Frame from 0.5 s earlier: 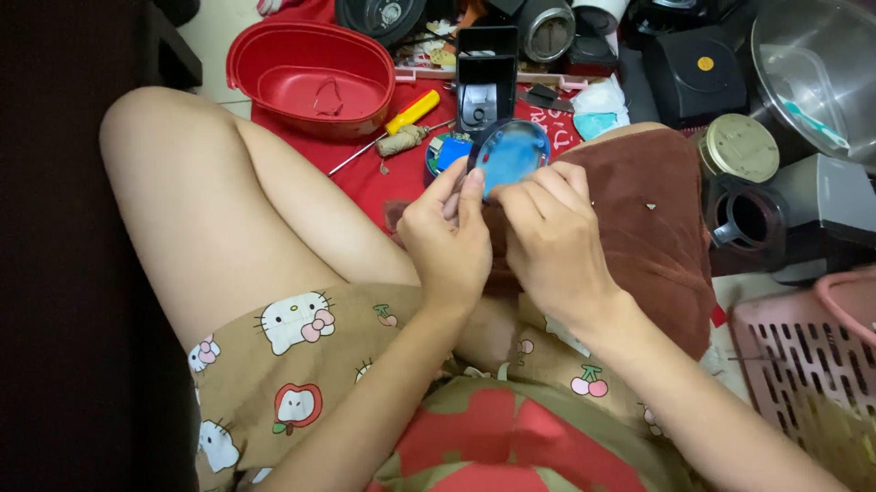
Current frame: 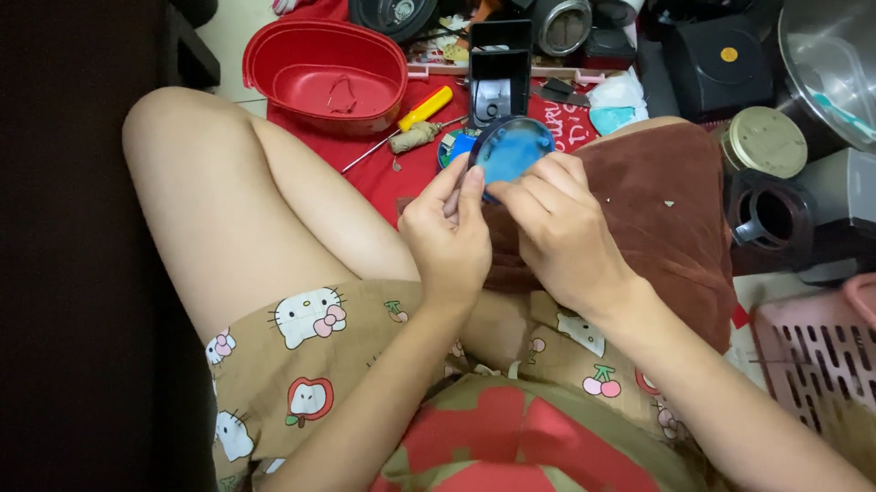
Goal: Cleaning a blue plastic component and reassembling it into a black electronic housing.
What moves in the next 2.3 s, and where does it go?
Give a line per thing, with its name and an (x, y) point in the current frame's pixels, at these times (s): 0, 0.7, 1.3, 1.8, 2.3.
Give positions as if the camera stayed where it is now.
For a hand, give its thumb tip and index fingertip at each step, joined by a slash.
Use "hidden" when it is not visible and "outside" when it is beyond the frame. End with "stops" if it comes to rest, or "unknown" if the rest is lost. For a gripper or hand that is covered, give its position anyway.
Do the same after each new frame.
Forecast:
round blue plastic cover: (512, 153) (508, 140) (507, 135) (515, 168) (521, 169)
left hand: (474, 169)/(465, 150) (467, 163)/(457, 138) (463, 149)/(468, 141) (474, 164)/(481, 163) (480, 159)/(490, 159)
right hand: (512, 180)/(485, 188) (525, 204)/(539, 169) (505, 194)/(507, 176) (558, 107)/(518, 171) (548, 134)/(514, 136)

